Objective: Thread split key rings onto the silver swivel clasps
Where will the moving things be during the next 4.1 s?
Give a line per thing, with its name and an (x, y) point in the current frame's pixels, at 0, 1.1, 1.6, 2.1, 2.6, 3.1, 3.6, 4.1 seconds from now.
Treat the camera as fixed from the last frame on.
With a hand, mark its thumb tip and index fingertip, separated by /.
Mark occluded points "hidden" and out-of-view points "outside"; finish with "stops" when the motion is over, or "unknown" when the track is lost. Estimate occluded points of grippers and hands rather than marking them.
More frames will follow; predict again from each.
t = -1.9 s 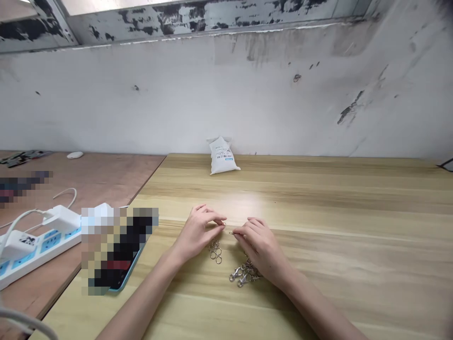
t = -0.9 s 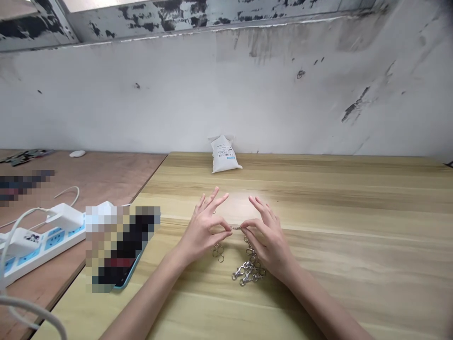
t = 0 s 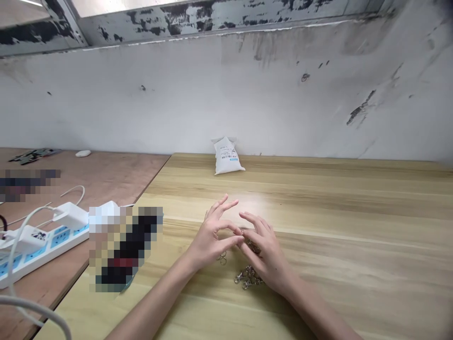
split key ring: (242, 236) (236, 232) (223, 216) (211, 211) (211, 210) (211, 210) (211, 210) hidden
silver swivel clasp: hidden (240, 233) (227, 220) (215, 211) (215, 209) (215, 209) (215, 209) hidden
split key ring: hidden hidden (215, 239) (215, 239) (216, 240) (218, 238) (227, 228) (230, 227)
silver swivel clasp: hidden hidden hidden (249, 242) (249, 247) (242, 247) (240, 232) (240, 232)
left hand: (242, 238)/(241, 238) (234, 230)/(235, 235) (219, 214)/(220, 216) (208, 211)/(209, 213) (215, 240)/(216, 243) (214, 238)/(216, 241) (221, 228)/(226, 231) (226, 227)/(226, 230)
right hand: (241, 241)/(236, 239) (247, 235)/(240, 243) (253, 226)/(248, 232) (253, 241)/(256, 246) (257, 248)/(254, 248) (250, 245)/(249, 250) (247, 235)/(241, 236) (249, 232)/(243, 233)

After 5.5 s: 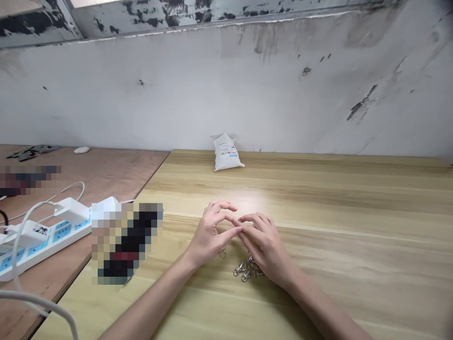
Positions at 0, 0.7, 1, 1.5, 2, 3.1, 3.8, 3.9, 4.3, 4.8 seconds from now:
split key ring: (240, 228) (233, 227) (223, 211) (207, 206) (207, 206) hidden hidden hidden hidden hidden
silver swivel clasp: hidden (237, 229) (226, 216) (210, 211) (210, 211) hidden hidden hidden hidden hidden
split key ring: (207, 238) (207, 238) (207, 238) (207, 238) (207, 238) (223, 227) (226, 221) (229, 227) (236, 227) (236, 226)
silver swivel clasp: hidden hidden hidden (254, 249) (250, 246) (245, 244) (244, 236) (240, 230) (242, 224) (242, 223)
left hand: (241, 226)/(240, 226) (233, 227)/(234, 230) (220, 210)/(223, 213) (205, 204)/(209, 203) (208, 243)/(208, 239) (219, 231)/(225, 231) (227, 223)/(226, 223) (229, 227)/(228, 226) (234, 231)/(235, 230) (236, 232)/(235, 231)
right hand: (243, 230)/(233, 228) (244, 232)/(234, 232) (247, 229)/(239, 232) (262, 241)/(261, 245) (258, 243)/(256, 250) (250, 242)/(250, 249) (249, 235)/(246, 241) (247, 232)/(244, 236) (247, 225)/(244, 227) (248, 223)/(245, 225)

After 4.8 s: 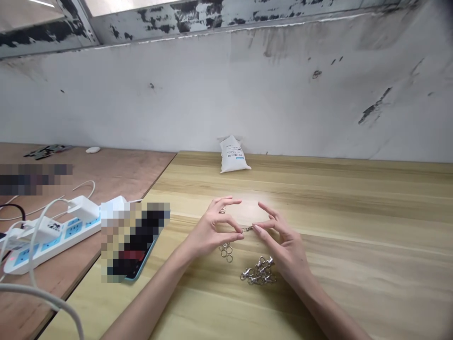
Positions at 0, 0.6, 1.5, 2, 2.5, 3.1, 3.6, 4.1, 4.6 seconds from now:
split key ring: (244, 231) (247, 232) (248, 235) (244, 233) (222, 208) hidden hidden hidden hidden
silver swivel clasp: (250, 229) (252, 230) (248, 232) (246, 233) (226, 209) (221, 209) (221, 209) (221, 209) hidden
split key ring: hidden hidden hidden hidden (226, 244) (226, 244) (228, 237) (231, 231) (236, 234)
silver swivel clasp: hidden hidden hidden hidden (247, 275) (246, 276) (233, 273) (235, 264) (242, 239)
left hand: (244, 237)/(243, 236) (246, 239)/(245, 237) (247, 235)/(248, 233) (244, 235)/(246, 235) (220, 209)/(223, 209) (227, 247)/(227, 243) (229, 238)/(230, 242) (232, 230)/(232, 233) (234, 236)/(234, 237)
right hand: (257, 228)/(253, 230) (257, 226)/(254, 232) (247, 240)/(237, 240) (249, 238)/(239, 241) (258, 228)/(254, 237) (255, 271)/(250, 273) (246, 275)/(242, 276) (244, 260)/(242, 270) (252, 241)/(246, 244)

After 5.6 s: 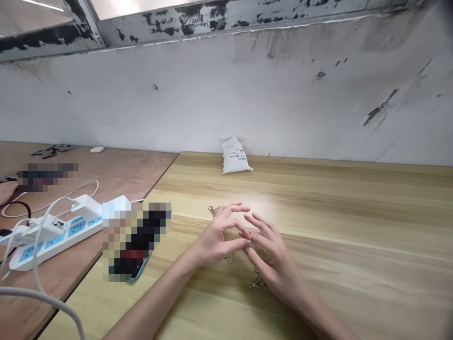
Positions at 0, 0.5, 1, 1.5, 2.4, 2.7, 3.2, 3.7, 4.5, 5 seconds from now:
split key ring: (250, 241) (248, 236) (242, 233) (217, 216) hidden hidden hidden hidden hidden hidden
silver swivel clasp: (251, 244) (249, 240) (246, 237) (219, 221) (227, 223) (227, 223) hidden hidden hidden hidden
split key ring: hidden hidden hidden (230, 246) (233, 247) (231, 248) (239, 238) (242, 235) (237, 228) (239, 228)
silver swivel clasp: hidden hidden hidden (260, 267) (256, 258) (253, 257) (247, 238) stops
left hand: (250, 243)/(249, 241) (248, 240)/(248, 235) (240, 228)/(239, 233) (217, 214)/(219, 214) (233, 253)/(233, 248) (233, 251)/(232, 249) (238, 241)/(239, 242) (241, 240)/(241, 239) (237, 225)/(238, 229) (236, 226)/(243, 227)
right hand: (247, 246)/(237, 236) (250, 243)/(239, 240) (255, 238)/(246, 244) (267, 261)/(267, 269) (265, 258)/(270, 266) (262, 258)/(267, 264) (251, 241)/(251, 248) (253, 239)/(251, 245) stops

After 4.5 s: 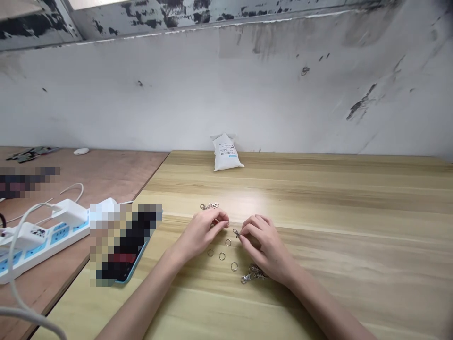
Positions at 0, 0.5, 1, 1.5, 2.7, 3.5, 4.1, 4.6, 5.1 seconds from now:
split key ring: (228, 224) (230, 224) (231, 224) (233, 228) (234, 228) (237, 228) (237, 234) (222, 216) hidden
silver swivel clasp: (237, 233) (237, 232) (237, 231) (238, 231) (239, 229) (239, 231) (242, 237) (228, 215) (226, 216)
left hand: (227, 221)/(228, 225) (227, 222)/(234, 222) (228, 224)/(229, 226) (231, 227)/(234, 231) (231, 229)/(231, 233) (238, 233)/(239, 227) (231, 231)/(232, 236) (219, 217)/(226, 206) (218, 216)/(223, 210)
right hand: (243, 234)/(242, 240) (244, 234)/(242, 238) (244, 233)/(241, 237) (244, 231)/(243, 235) (247, 228)/(244, 231) (241, 233)/(235, 234) (246, 233)/(245, 250) (264, 228)/(266, 239) (272, 247)/(269, 254)

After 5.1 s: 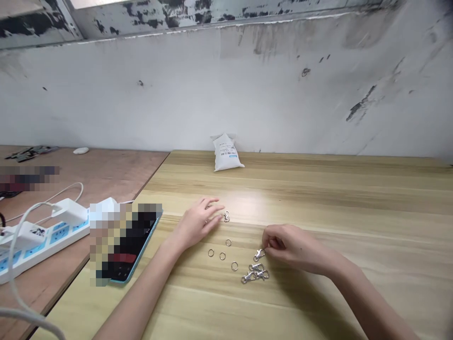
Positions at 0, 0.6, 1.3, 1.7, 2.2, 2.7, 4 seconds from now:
split key ring: (228, 243) (229, 240) (233, 231) (232, 224) (233, 224) stops
silver swivel clasp: (259, 255) (253, 248) (243, 226) stops
left hand: (219, 216)/(224, 210) (230, 242)/(232, 243) (232, 232)/(229, 236) (228, 222)/(230, 225) (230, 224)/(231, 227) (230, 224)/(231, 226) (234, 227)/(237, 229)
right hand: (273, 247)/(270, 254) (264, 250)/(263, 254) (248, 230)/(246, 235) (248, 230)/(244, 232) stops

